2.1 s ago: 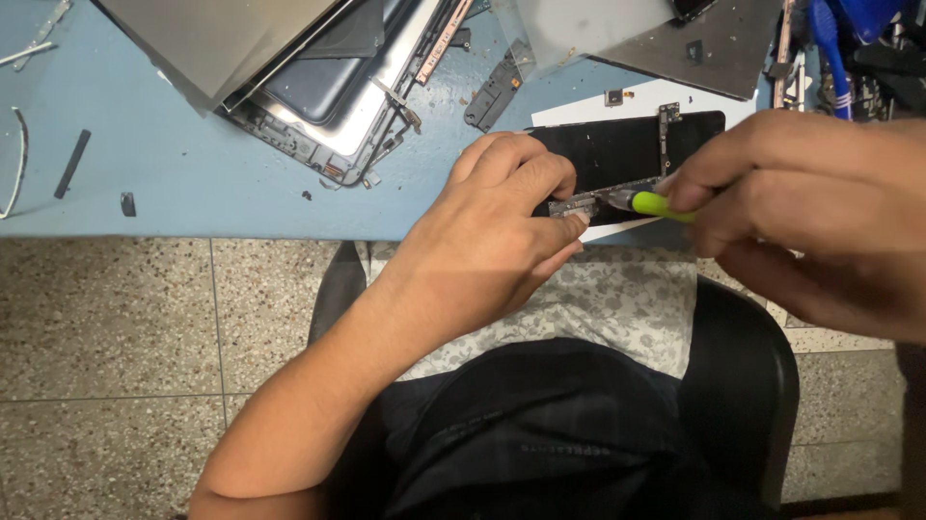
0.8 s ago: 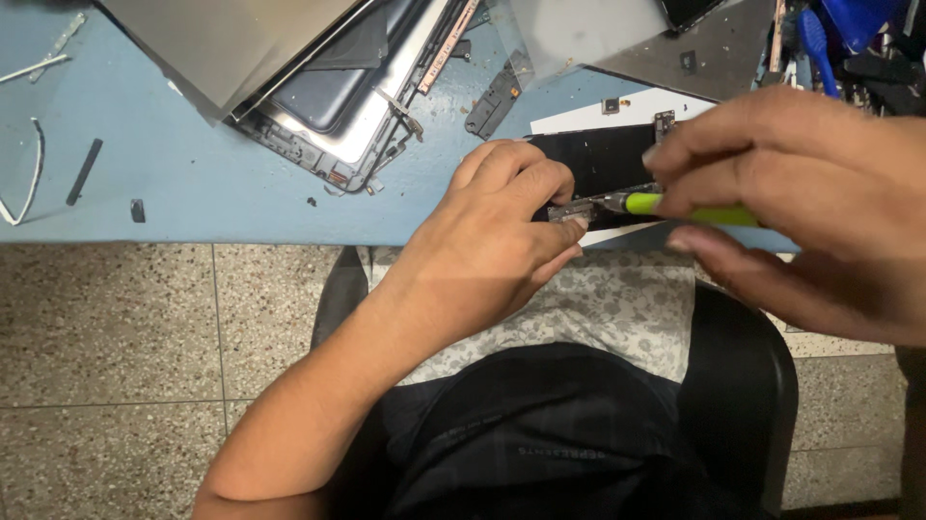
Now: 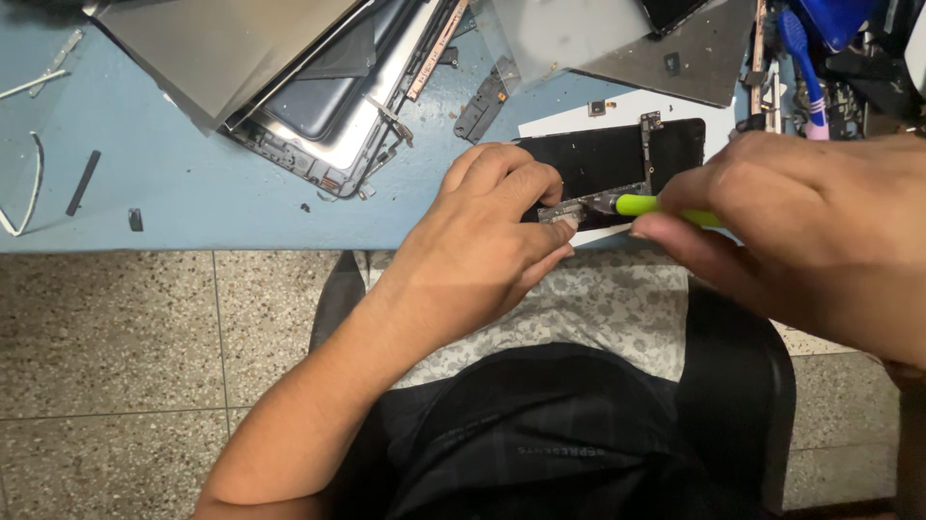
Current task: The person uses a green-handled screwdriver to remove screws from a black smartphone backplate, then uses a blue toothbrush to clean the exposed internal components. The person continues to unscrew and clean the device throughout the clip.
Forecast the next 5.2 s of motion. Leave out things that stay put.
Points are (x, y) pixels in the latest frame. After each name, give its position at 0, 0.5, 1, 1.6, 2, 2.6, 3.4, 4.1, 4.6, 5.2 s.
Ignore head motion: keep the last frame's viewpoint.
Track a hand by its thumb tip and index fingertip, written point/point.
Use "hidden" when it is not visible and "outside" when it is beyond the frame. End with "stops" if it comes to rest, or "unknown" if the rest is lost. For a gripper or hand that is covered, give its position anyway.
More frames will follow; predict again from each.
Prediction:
green-handled precision tool: (658, 208) (676, 209) (665, 261) (657, 301) (653, 320) (815, 181) (816, 89) (831, 101) stops
blue and pink toothbrush: (813, 104) (813, 104) (813, 104) (813, 104) (813, 104) (813, 104) (813, 104) (854, 140) (695, 250) (674, 242)
L-shaped phone circuit board: (608, 201) (607, 200) (612, 203) (613, 205) (618, 203) (618, 203) (628, 200) (637, 190) (628, 174) (631, 171)
left hand: (571, 259)/(572, 229) (567, 259)/(565, 233) (564, 256)/(561, 235) (566, 254)/(559, 234) (568, 250)/(561, 231) (574, 245)/(566, 224) (575, 241)/(572, 217) (571, 229)/(582, 210) (578, 235)/(583, 213) (580, 232)/(585, 214)
right hand: (662, 254)/(669, 202) (671, 255)/(693, 190) (638, 223)/(630, 204) (675, 245)/(677, 242) (644, 340)/(613, 278) (791, 204)/(818, 167) (834, 97)/(851, 78) (822, 183)/(850, 158) (688, 290)/(695, 250) (682, 286)/(683, 249)

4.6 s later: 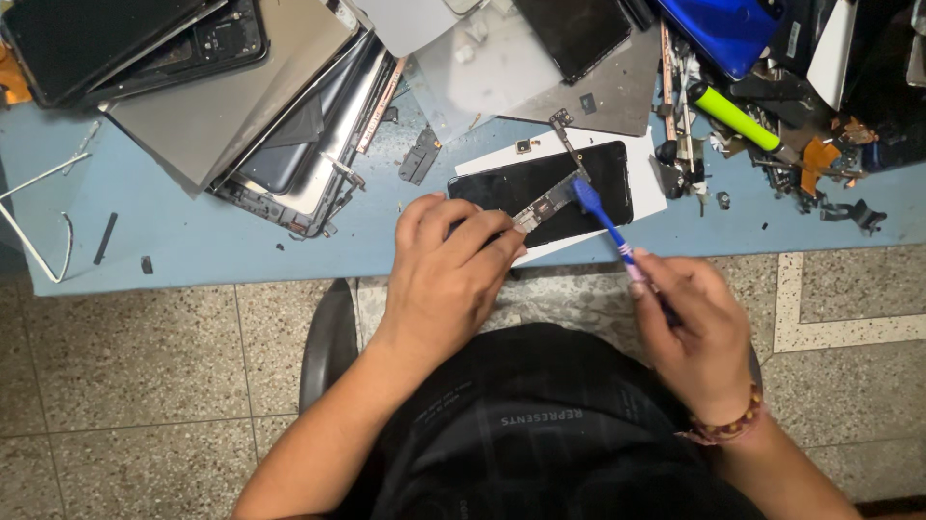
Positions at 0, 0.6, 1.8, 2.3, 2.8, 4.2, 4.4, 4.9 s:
blue and pink toothbrush: (629, 260) (608, 254) (595, 265) (596, 261) (630, 239) stops
right hand: (634, 295)/(634, 259) (628, 292)/(621, 259) (627, 294)/(618, 259) (626, 296)/(615, 260) (636, 286)/(628, 252) (643, 285)/(637, 250) (647, 285)/(642, 250) (642, 288)/(634, 254)

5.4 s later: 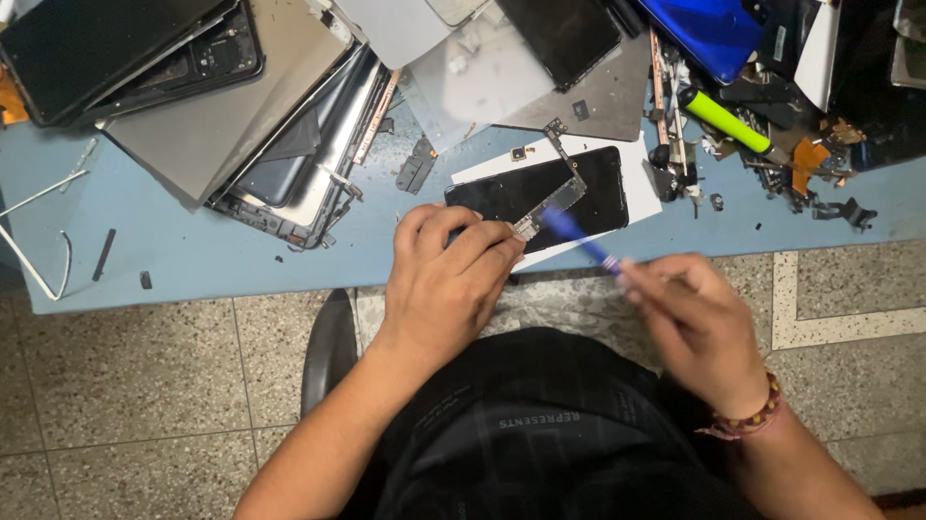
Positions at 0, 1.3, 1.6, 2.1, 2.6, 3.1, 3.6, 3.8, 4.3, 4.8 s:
blue and pink toothbrush: (612, 264) (613, 259) (607, 264) (615, 254) (624, 248) (624, 251) (596, 272) (622, 254) (629, 248) (628, 248)

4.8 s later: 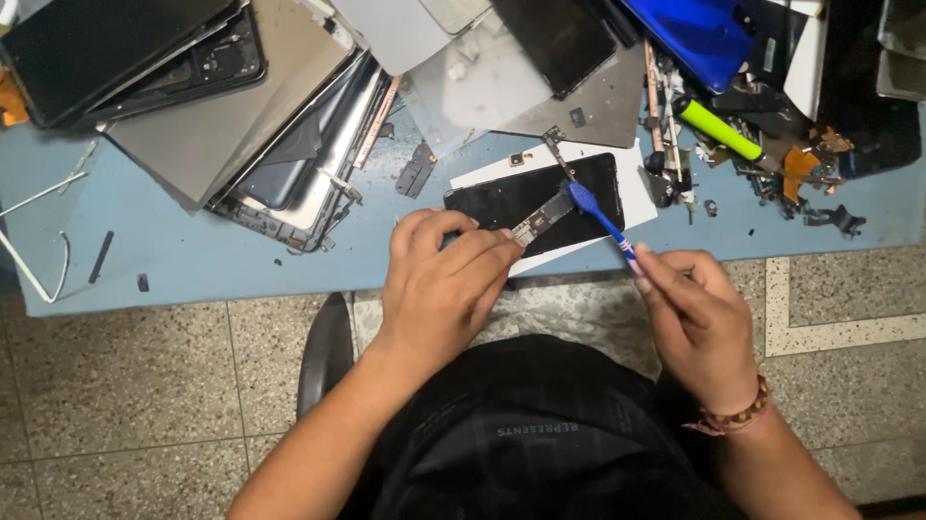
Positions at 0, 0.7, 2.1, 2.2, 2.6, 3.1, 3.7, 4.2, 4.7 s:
green-handled precision tool: (723, 131) (723, 131) (718, 126) (730, 118) (750, 199) (602, 223) (619, 233) (620, 236) (620, 216)
blue and pink toothbrush: (627, 250) (600, 276) (790, 133) stops
left hand: (509, 262)/(517, 244) (510, 261)/(516, 245) (489, 258)/(495, 238) (470, 252)/(477, 226) (444, 238)/(446, 206) (456, 238)/(466, 206) (497, 253)/(495, 223) (503, 260)/(501, 239) (488, 244)/(490, 219)
right hand: (639, 295)/(629, 259) (633, 301)/(620, 266) (745, 166)/(756, 143) (750, 163)/(767, 138) (721, 197)/(735, 180) (576, 230)/(593, 213) (602, 239)/(615, 221) (602, 241)/(616, 224) (602, 216)/(620, 202)

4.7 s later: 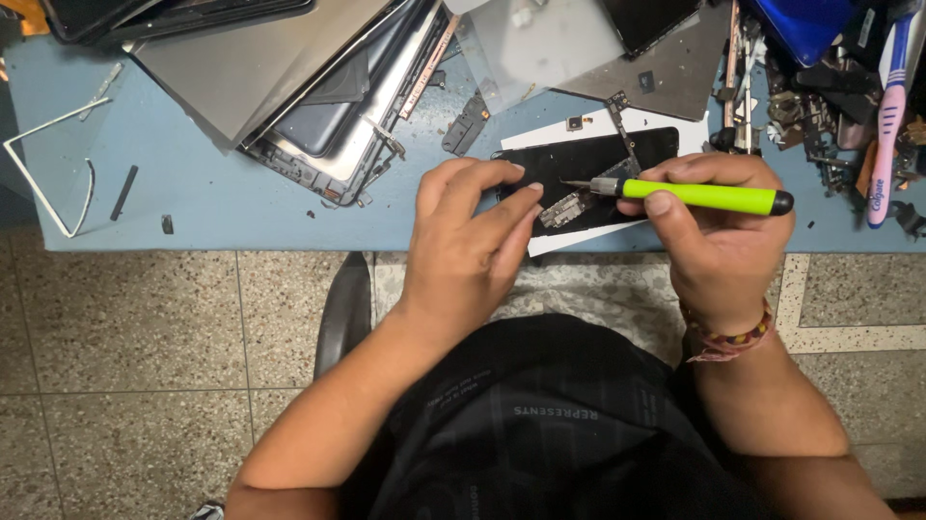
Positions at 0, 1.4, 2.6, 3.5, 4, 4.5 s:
green-handled precision tool: (686, 195) (681, 206) (686, 231) (640, 231) (631, 223) (623, 223)
left hand: (532, 216)/(539, 188) (543, 224)/(544, 200) (562, 249)/(551, 236) (565, 244)/(554, 226) stops
right hand: (658, 195)/(679, 181) (653, 211)/(673, 194) (664, 234)/(678, 204) (615, 237)/(652, 204) (602, 238)/(645, 191) (601, 247)/(623, 190)

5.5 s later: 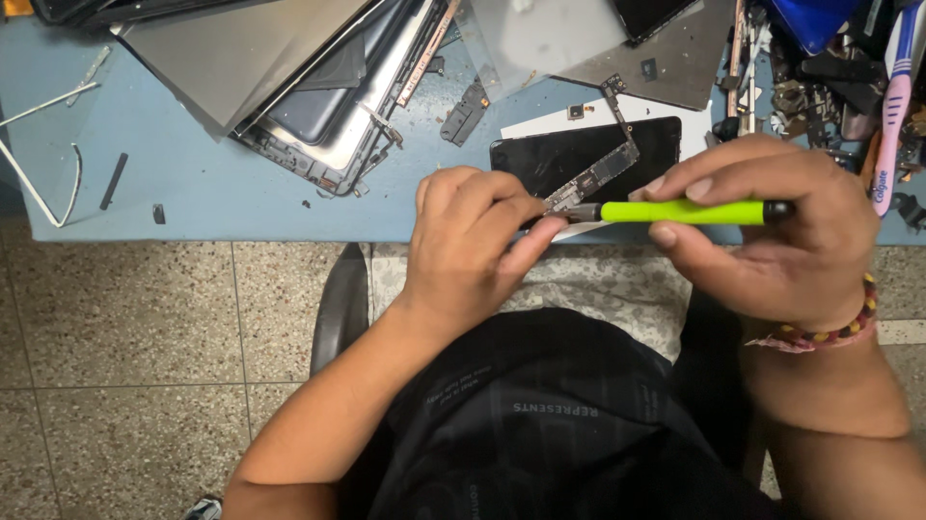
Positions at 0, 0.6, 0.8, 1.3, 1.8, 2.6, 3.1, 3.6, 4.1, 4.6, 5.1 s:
green-handled precision tool: (673, 212) (791, 163) (739, 131) (629, 122) (634, 104) (587, 178) (741, 78) (747, 100) (637, 114) (815, 128) (794, 136)
L-shaped phone circuit board: (603, 170) (604, 170) (593, 178) (593, 178) (593, 178) (593, 178) (604, 171) (605, 172) (588, 183) (604, 170) (607, 177)
small square metal part: (577, 111) (577, 111) (577, 111) (574, 111) (576, 116) (614, 102) (640, 93) (656, 111) (570, 139) stops
left hand: (557, 228)/(540, 212) (554, 208)/(550, 174) (548, 209)/(544, 166) (502, 197)/(511, 145) (546, 211)/(523, 135) (547, 224)/(531, 136) (554, 230)/(558, 183) (558, 234)/(551, 201) (558, 235)/(550, 201) (554, 230)/(562, 196) (547, 234)/(559, 200)
right hand: (660, 232)/(702, 184) (782, 144)/(836, 74) (696, 116)/(713, 73) (586, 119)/(590, 96) (588, 120)/(603, 93) (545, 205)/(549, 166) (661, 89)/(699, 60) (672, 111)/(709, 84) (583, 139)/(606, 103) (878, 99)/(836, 87) (832, 137)/(825, 134)

